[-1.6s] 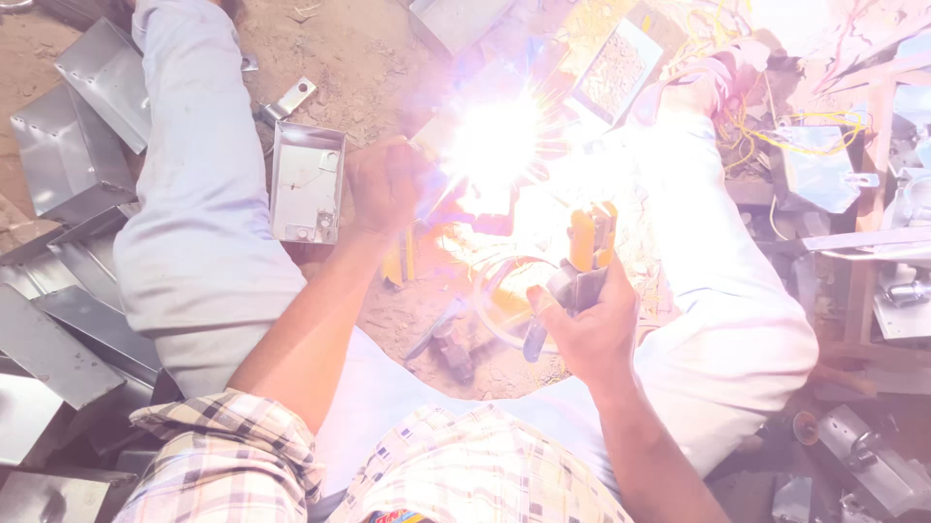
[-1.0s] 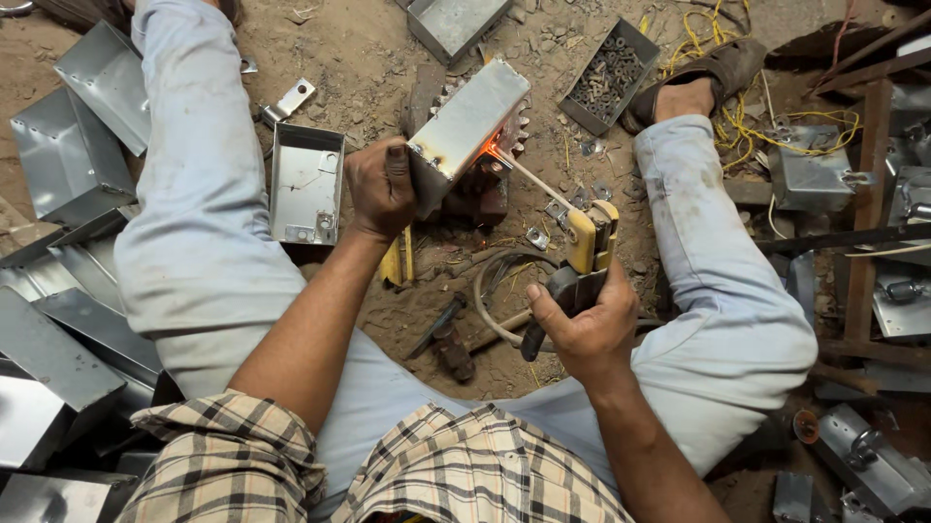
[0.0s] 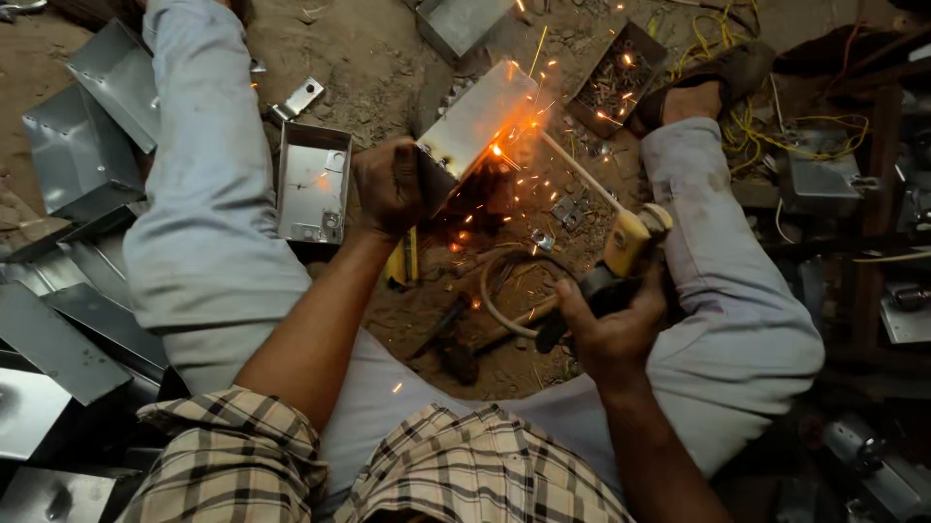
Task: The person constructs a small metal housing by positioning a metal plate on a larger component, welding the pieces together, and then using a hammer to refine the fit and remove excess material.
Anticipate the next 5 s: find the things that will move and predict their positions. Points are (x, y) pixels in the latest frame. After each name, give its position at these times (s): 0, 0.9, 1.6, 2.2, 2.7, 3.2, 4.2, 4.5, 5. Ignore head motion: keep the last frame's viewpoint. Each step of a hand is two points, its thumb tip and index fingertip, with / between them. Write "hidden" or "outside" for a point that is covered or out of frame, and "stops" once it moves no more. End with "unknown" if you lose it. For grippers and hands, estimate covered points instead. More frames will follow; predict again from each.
yellow and black electrode holder with rod: (620, 261) (588, 265) (628, 265) (643, 261) (636, 249) (610, 203) (586, 194) (584, 196) (597, 203)
metal housing box with loop: (477, 134) (479, 132) (480, 129) (474, 122) (474, 109) (483, 107) stops
left hand: (410, 142)/(412, 168) (412, 147)/(411, 176) (413, 142)/(413, 169) (383, 106)/(416, 151) (413, 78)/(431, 91) (439, 147)/(438, 139) (543, 282)/(539, 242) (547, 284)/(544, 242) (547, 288)/(542, 245)
right hand: (565, 283)/(608, 253) (540, 292)/(569, 278) (577, 278)/(620, 255) (589, 269)/(622, 259) (587, 259)/(623, 246) (563, 225)/(593, 218) (547, 216)/(572, 203) (545, 217)/(570, 207) (552, 222)/(580, 208)

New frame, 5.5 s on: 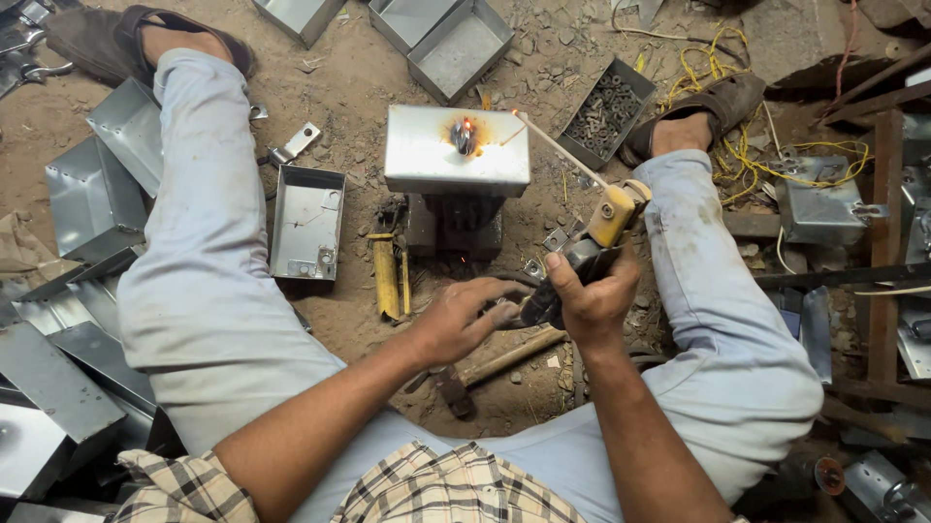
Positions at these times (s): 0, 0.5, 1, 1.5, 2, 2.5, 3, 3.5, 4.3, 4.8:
open metal parts tray: (307, 222) (307, 222) (307, 222) (304, 217) (307, 216) (313, 219) (322, 224) (324, 212) (327, 222) (331, 222)
small metal plate with hole: hidden hidden hidden hidden hidden hidden hidden hidden (353, 198) (425, 202)
left hand: (514, 310)/(521, 288) (436, 292)/(434, 279) (329, 213)/(324, 211) (332, 194)/(324, 189) (334, 195)/(327, 186) (351, 205)/(346, 197) (323, 170)/(329, 170) (332, 262)/(337, 247) (355, 216)/(339, 215) (428, 209)/(421, 210)

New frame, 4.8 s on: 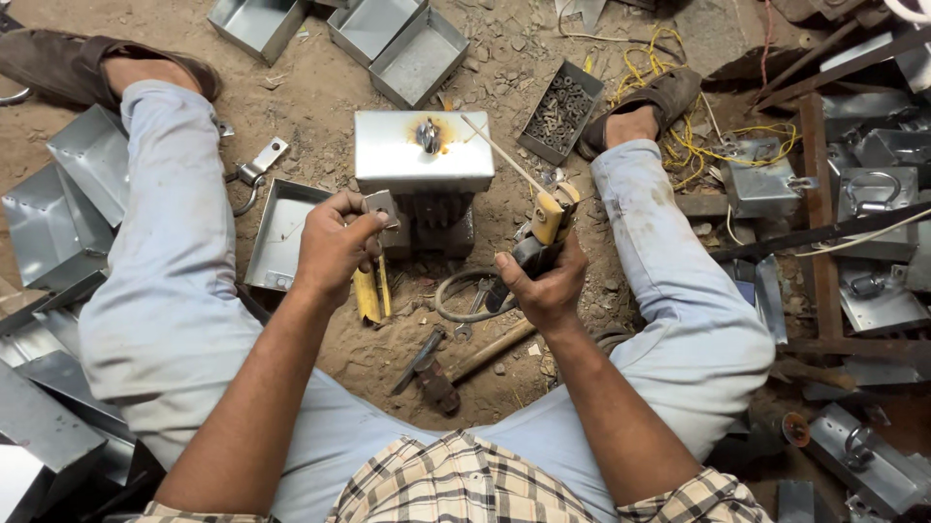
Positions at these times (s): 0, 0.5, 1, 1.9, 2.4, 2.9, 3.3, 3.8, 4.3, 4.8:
yellow and black electrode holder with rod: (541, 235) (538, 239) (538, 239) (538, 241) (537, 242) (538, 249) (520, 254) (503, 237) (462, 221) (451, 217)
small metal plate with hole: (381, 208) (388, 200) (396, 201) (380, 189) stops
left hand: (385, 214)/(377, 216) (389, 209)/(391, 195) (396, 218)/(399, 194) (384, 205)/(385, 199) (380, 203)/(384, 200) (377, 201)/(383, 197) (379, 197)/(386, 198) (385, 200)/(391, 211) stops
right hand: (500, 258)/(530, 244) (497, 258)/(525, 244) (497, 259)/(525, 241) (496, 261)/(525, 245) (496, 261)/(524, 243) (496, 266)/(523, 244) (479, 277)/(508, 258) (456, 267)/(487, 240) (424, 261)/(455, 226) (416, 258)/(446, 219)

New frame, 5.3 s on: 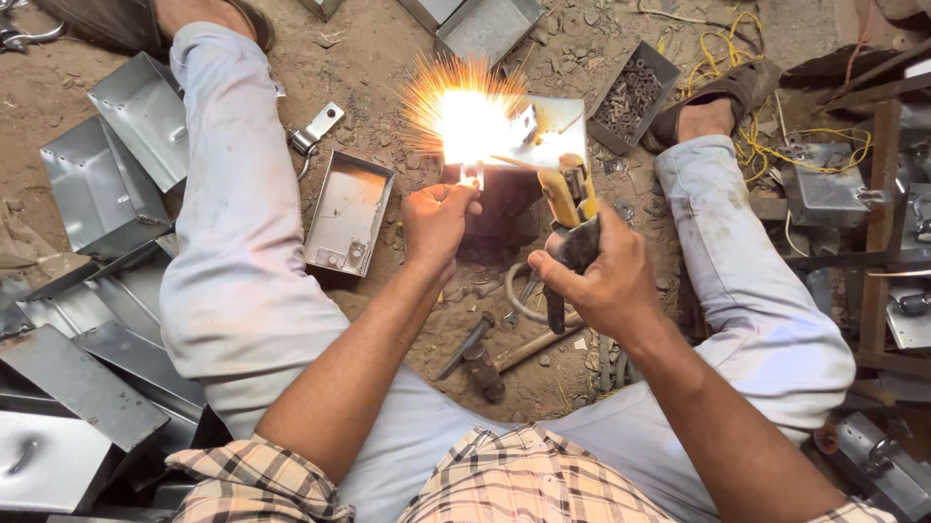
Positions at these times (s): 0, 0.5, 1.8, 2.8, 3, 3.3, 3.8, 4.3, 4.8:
yellow and black electrode holder with rod: (573, 221) (580, 222) (586, 220) (573, 224) (584, 220) (575, 224) (574, 224) (571, 223) (604, 221)
right hand: (536, 256)/(566, 224) (538, 259)/(569, 230) (544, 255)/(573, 228) (535, 261)/(563, 231) (541, 255)/(574, 228) (534, 260)/(564, 227) (535, 261)/(561, 225) (538, 264)/(557, 219) (556, 252)/(591, 222)

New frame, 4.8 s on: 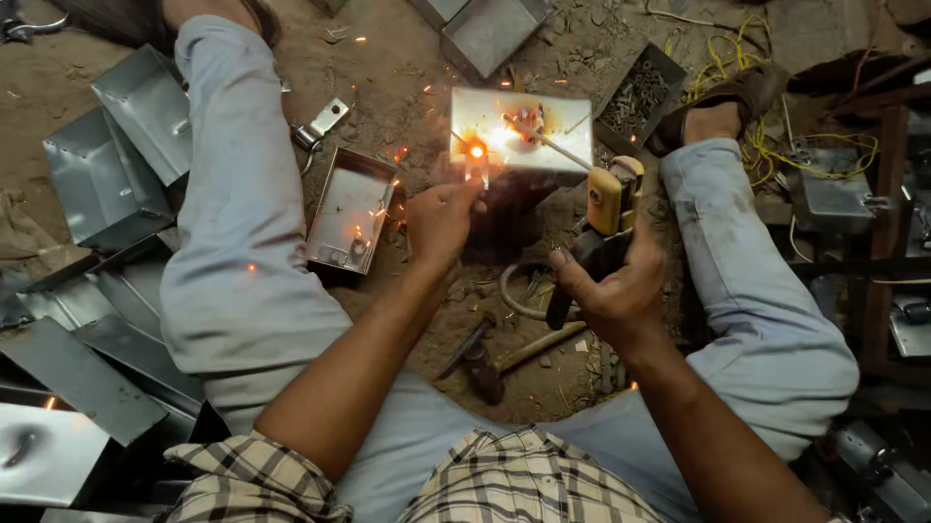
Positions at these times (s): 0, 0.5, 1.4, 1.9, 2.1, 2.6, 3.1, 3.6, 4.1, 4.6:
yellow and black electrode holder with rod: (608, 225) (591, 243) (574, 249) (588, 247) (595, 245) (552, 246) (549, 255) (536, 249) (537, 244) (603, 249)
left hand: (476, 185)/(479, 207) (500, 218)/(509, 244) (556, 273)/(544, 299) (555, 273)/(550, 301) (556, 277)/(551, 293) (530, 296)/(546, 284) (522, 294)/(537, 286) (518, 290)/(535, 288) (520, 286)/(531, 287) (522, 278)/(539, 284)
right hand: (559, 255)/(595, 226) (546, 272)/(577, 248) (533, 278)/(565, 258) (539, 275)/(572, 258) (547, 272)/(581, 259) (521, 279)/(551, 246) (521, 289)/(544, 243) (514, 283)/(544, 248) (501, 285)/(546, 255) (550, 276)/(590, 241)

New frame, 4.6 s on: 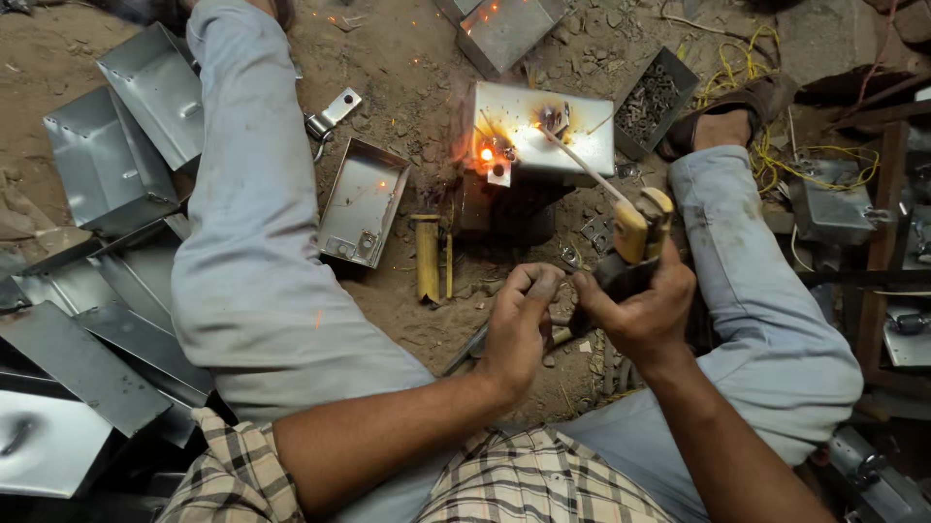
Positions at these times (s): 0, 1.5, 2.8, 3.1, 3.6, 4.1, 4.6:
yellow and black electrode holder with rod: (631, 250) (715, 253) (695, 185) (690, 189) (677, 192) stops
small metal plate with hole: hidden (621, 273) (587, 99) stops
left hand: (546, 275)/(561, 282) (613, 273)/(614, 239) (579, 82)/(580, 68) (580, 82)/(583, 74) (582, 71)/(581, 52) stops
right hand: (576, 274)/(618, 241) (670, 261)/(691, 257) (644, 201)/(677, 191) (639, 203)/(669, 196) (630, 210)/(658, 203) stops

